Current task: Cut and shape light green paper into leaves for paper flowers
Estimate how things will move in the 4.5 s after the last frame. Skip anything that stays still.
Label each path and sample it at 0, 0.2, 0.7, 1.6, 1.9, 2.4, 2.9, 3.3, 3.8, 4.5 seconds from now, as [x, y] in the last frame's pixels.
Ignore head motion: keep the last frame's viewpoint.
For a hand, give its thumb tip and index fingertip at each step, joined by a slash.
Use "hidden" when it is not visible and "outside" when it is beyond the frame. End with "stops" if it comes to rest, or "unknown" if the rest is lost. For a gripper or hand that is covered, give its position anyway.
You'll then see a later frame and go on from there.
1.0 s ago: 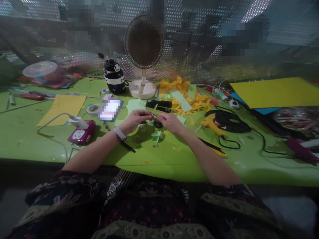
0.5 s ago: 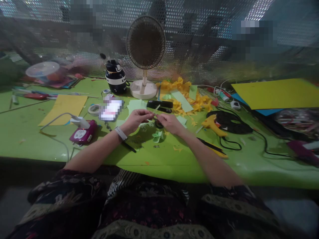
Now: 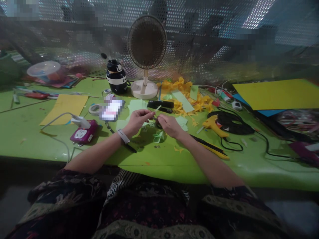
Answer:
small light green paper strip: [154, 113] [155, 113] [155, 111] [155, 110] [152, 107] [153, 107] [152, 107] [152, 106] [153, 108] [150, 110]
right hand: [157, 116]/[159, 124] [156, 117]/[157, 123] [155, 117]/[156, 124] [155, 116]/[154, 121] [153, 117]/[154, 117] [154, 116]/[154, 120] [155, 116]/[155, 117] stops

